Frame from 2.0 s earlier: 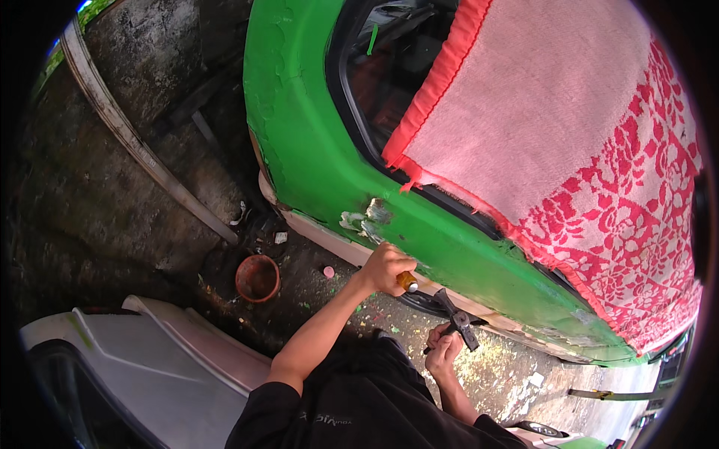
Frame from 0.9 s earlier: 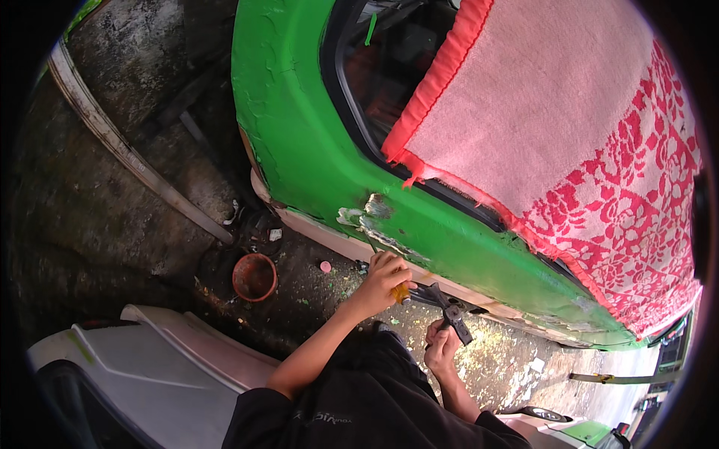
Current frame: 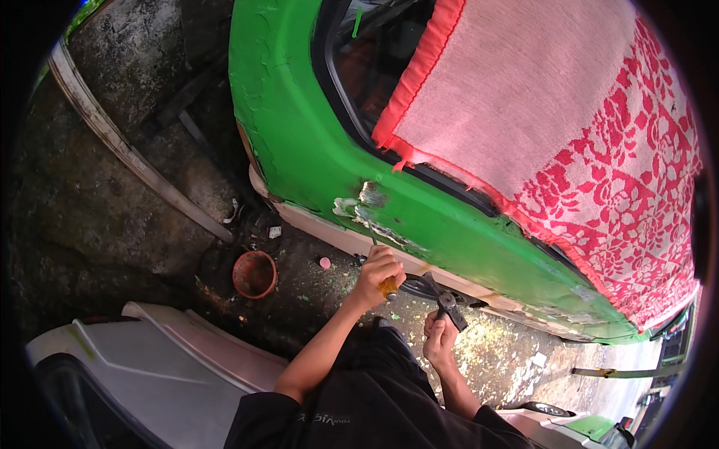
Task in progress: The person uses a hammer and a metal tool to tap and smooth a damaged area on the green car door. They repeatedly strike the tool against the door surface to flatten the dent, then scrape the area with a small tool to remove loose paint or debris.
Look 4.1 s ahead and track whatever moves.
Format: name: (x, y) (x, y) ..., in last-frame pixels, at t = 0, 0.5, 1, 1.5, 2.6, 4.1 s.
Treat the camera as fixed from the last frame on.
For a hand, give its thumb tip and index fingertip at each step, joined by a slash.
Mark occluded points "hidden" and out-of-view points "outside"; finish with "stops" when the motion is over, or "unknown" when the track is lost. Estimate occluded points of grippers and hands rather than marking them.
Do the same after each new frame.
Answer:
dark metal hammer: (446, 302) (448, 299) (430, 301) (424, 300) (447, 284) (459, 279)
yellow-handled screwdriver: (384, 280) (391, 276) (395, 273) (399, 266) (407, 258) (412, 266)
left hand: (403, 266)/(391, 277) (407, 263)/(396, 271) (411, 264)/(400, 269) (413, 262)/(402, 265) (418, 253)/(411, 256) (422, 260)/(413, 264)
right hand: (439, 320)/(426, 324) (446, 316)/(439, 321) (437, 317)/(436, 313) (430, 321)/(428, 315) (447, 302)/(442, 309) (459, 298)/(448, 307)

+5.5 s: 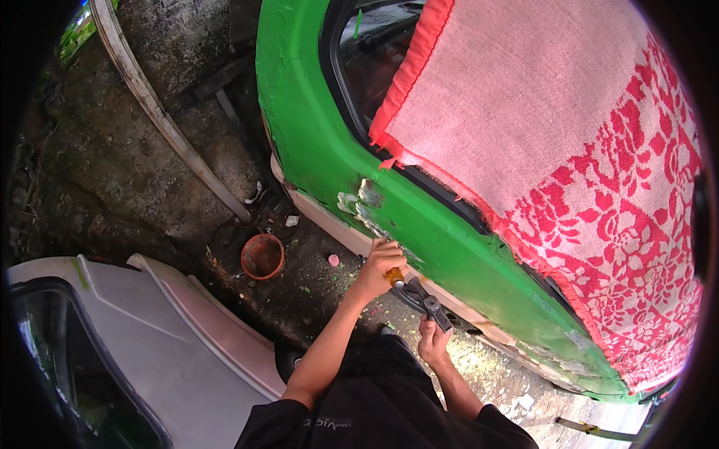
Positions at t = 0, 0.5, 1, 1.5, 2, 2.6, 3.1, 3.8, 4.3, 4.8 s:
dark metal hammer: (431, 304) (434, 318) (437, 310) (441, 319) (444, 300) (464, 295) (447, 276) (471, 286) (483, 277) (442, 297)
yellow-handled screwdriver: (391, 271) (396, 275) (396, 275) (396, 269) (401, 260) (410, 259) (409, 252) (408, 250) (414, 256) (405, 263)
left hand: (406, 268)/(394, 268) (407, 269)/(395, 270) (411, 271)/(399, 273) (410, 263)/(398, 266) (415, 257)/(400, 260) (421, 258)/(413, 257) (420, 251)/(409, 253) (420, 252)/(409, 252) (425, 257)/(414, 257) (418, 263)/(410, 261)
right hand: (427, 319)/(420, 324) (424, 326)/(423, 320) (430, 323)/(427, 327) (428, 325)/(427, 326) (439, 318)/(433, 324) (455, 316)/(440, 320) (449, 303)/(440, 313) (460, 304)/(443, 315) (475, 302)/(455, 312) (441, 318)/(437, 323)

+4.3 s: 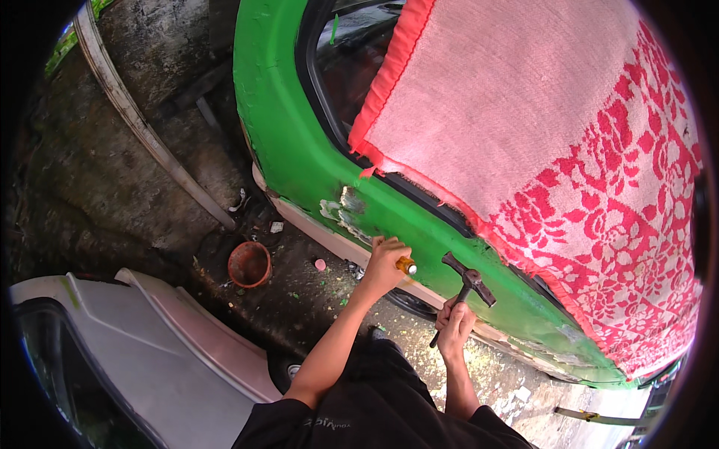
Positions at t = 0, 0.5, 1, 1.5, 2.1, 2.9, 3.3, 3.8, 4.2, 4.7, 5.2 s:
dark metal hammer: (471, 278) (430, 300) (466, 303) (438, 287) (466, 289) (452, 299) (439, 312) (432, 309) stops
yellow-handled screwdriver: (400, 260) (391, 267) (398, 265) (396, 261) (399, 267) (386, 283) (382, 282) (381, 286) (378, 276) (385, 284) (386, 276)
left hand: (411, 260)/(400, 261) (404, 266)/(396, 266) (406, 269)/(404, 265) (406, 263)/(401, 261) (408, 269)/(403, 269) (401, 283)/(392, 283) (397, 277)/(386, 281) (397, 280)/(385, 283) (392, 270)/(379, 276) (398, 276)/(386, 281) (398, 270)/(388, 275)
right hand: (463, 304)/(443, 314) (430, 321)/(426, 325) (449, 322)/(436, 326) (442, 313)/(433, 322) (455, 313)/(443, 322) (445, 322)/(433, 331) (434, 332)/(427, 339) (427, 328)/(418, 336) stops

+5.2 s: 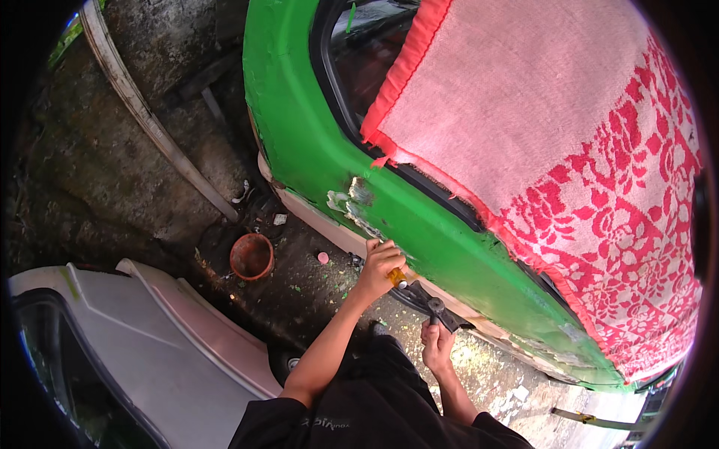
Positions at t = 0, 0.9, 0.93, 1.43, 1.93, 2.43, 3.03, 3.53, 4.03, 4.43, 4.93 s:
dark metal hammer: (436, 305) (420, 321) (427, 329) (416, 307) (424, 293) (440, 296) (430, 281) (444, 288) (431, 299) (413, 321) (408, 307)
yellow-handled screwdriver: (392, 271) (384, 282) (384, 283) (385, 272) (391, 264) (396, 259) (394, 256) (400, 274) (384, 278) (380, 277) (378, 271)
right hand: (433, 326)/(424, 334) (415, 336)/(415, 337) (415, 339)/(415, 339) (414, 325)/(412, 330) (423, 318)/(422, 326) (433, 310)/(424, 322) (435, 306)/(425, 318) (439, 308)/(426, 320) (429, 318)/(421, 329) (413, 336)/(413, 330) (412, 326)/(414, 326)

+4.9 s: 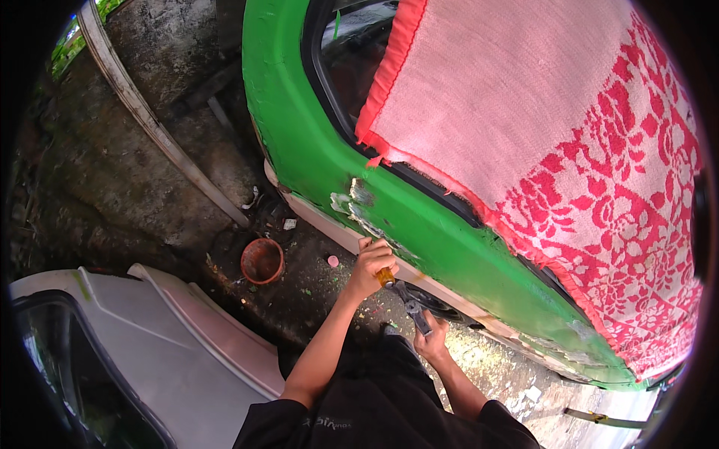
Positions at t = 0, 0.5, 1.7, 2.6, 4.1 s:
dark metal hammer: (413, 308) (411, 304) (454, 321) (431, 290) (441, 325)
yellow-handled screwdriver: (382, 272) (385, 267) (392, 263) (397, 259) (391, 272)
right hand: (417, 327)/(419, 326) (417, 327)/(419, 324) (436, 323)/(426, 330) (430, 311)/(427, 319) (421, 329)/(418, 331)

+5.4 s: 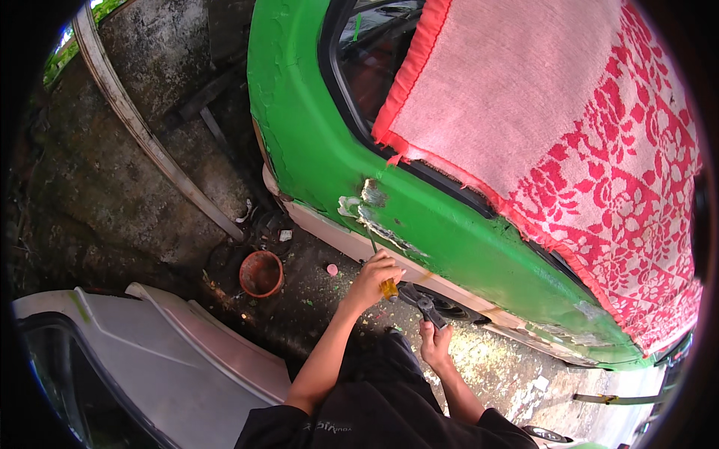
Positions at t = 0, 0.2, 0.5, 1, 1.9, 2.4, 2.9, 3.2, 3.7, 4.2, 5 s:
dark metal hammer: (425, 304) (432, 303) (426, 308) (433, 307) (432, 307) (457, 305) (431, 281) (440, 278) (438, 301) (443, 295) (433, 289)
yellow-handled screwdriver: (385, 282) (390, 277) (395, 272) (395, 268) (393, 262) (396, 255) (374, 251) (404, 267) (403, 263) (405, 266) (396, 264)
left hand: (404, 273)/(392, 277) (400, 274)/(393, 273) (404, 269)/(398, 267) (405, 261)/(397, 261) (404, 254)/(392, 256) (406, 248)/(393, 249) (384, 249)/(374, 249) (409, 264)/(403, 261) (406, 261)/(401, 257) (407, 265)/(404, 260) (404, 262)/(398, 258)
right hand: (423, 322)/(421, 328) (430, 321)/(425, 332) (424, 325)/(424, 329) (438, 320)/(441, 320) (436, 311)/(438, 308) (446, 305)/(443, 303) (438, 300)/(435, 300) (441, 298)/(441, 301) (443, 312)/(441, 307) (443, 310)/(445, 311) (437, 305)/(437, 306)

